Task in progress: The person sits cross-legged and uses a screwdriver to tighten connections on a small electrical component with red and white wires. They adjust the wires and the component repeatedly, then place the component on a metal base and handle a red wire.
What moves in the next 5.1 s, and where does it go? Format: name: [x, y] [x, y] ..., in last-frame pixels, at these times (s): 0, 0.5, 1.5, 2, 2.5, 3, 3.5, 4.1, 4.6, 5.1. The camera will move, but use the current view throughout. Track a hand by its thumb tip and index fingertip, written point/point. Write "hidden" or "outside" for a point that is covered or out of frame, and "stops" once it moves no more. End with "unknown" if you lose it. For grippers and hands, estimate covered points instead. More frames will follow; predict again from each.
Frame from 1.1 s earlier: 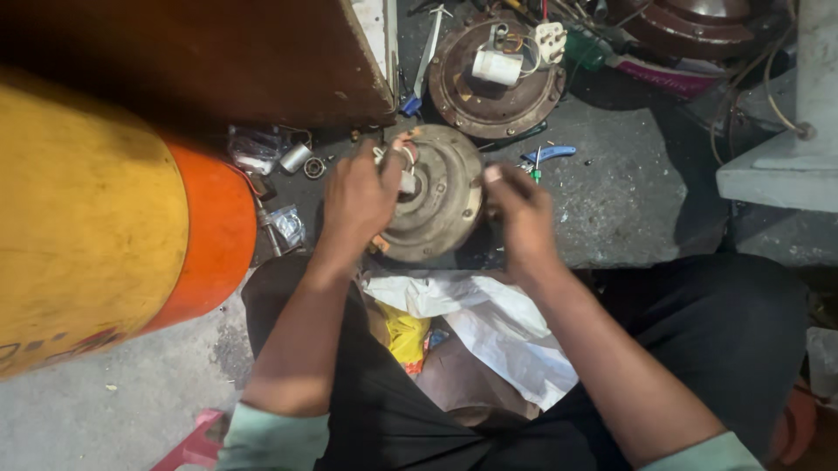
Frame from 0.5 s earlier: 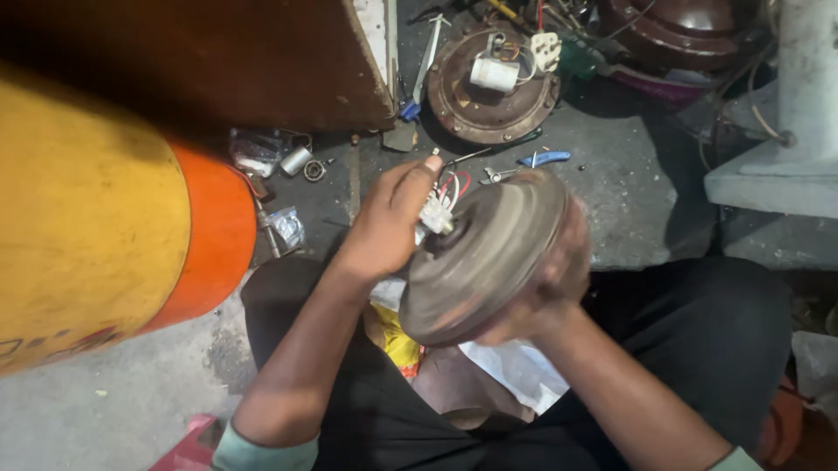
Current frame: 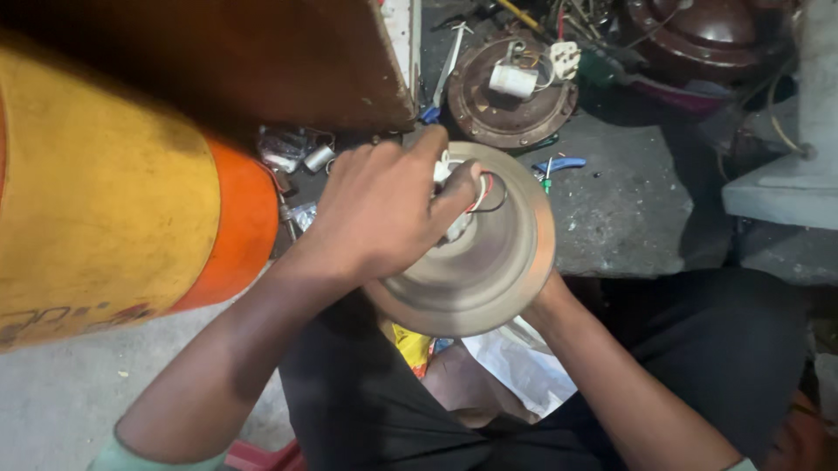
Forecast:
beige ceiling fan motor: [465, 242] [482, 258] [442, 202] stops
red and black wire with white plug: [564, 59] [564, 59] [564, 59] [564, 59] [564, 59] [564, 59] [564, 59] [564, 59] [564, 59] [593, 12]
left hand: [473, 178]/[431, 141] [485, 221]/[466, 186] [456, 177]/[441, 154] [446, 182]/[434, 145] outside outside [341, 104]/outside [390, 100]/[384, 63] [388, 186]/[369, 172] [398, 181]/[378, 158]
right hand: [516, 200]/[471, 191] [507, 214]/[469, 206] [502, 221]/[461, 236] [486, 215]/[509, 195] [484, 210]/[499, 192] [473, 224]/[484, 204] [474, 221]/[488, 199] [488, 210]/[509, 178] [545, 117]/[563, 79] [570, 89]/[581, 64]

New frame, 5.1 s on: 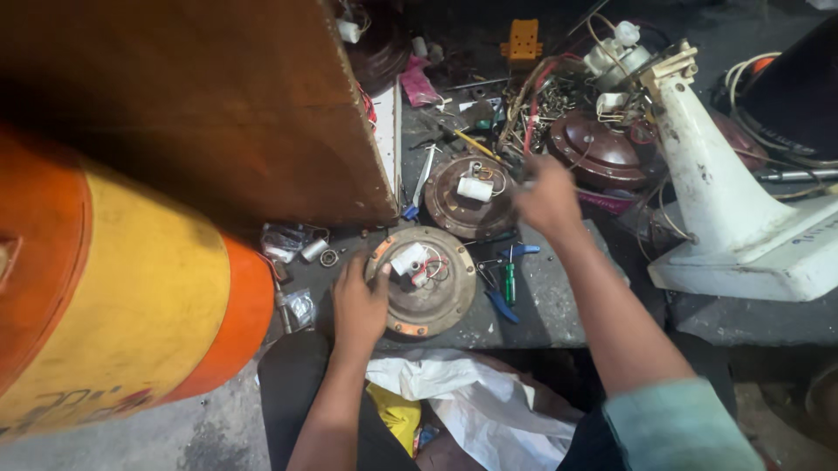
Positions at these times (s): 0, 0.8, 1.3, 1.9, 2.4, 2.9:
red and black wire with white plug: [529, 141] [475, 386] [426, 428] [450, 453] outside outside
left hand: [383, 268]/[365, 248] [359, 293]/[445, 313] [279, 354]/[313, 322] [553, 433]/[554, 388] [302, 388]/[251, 352] [257, 417]/[169, 395]
right hand: [521, 192]/[527, 173] [691, 415]/[700, 386] [775, 420]/[815, 382] [669, 464]/[683, 429] [426, 319]/[437, 288] [369, 291]/[376, 252]

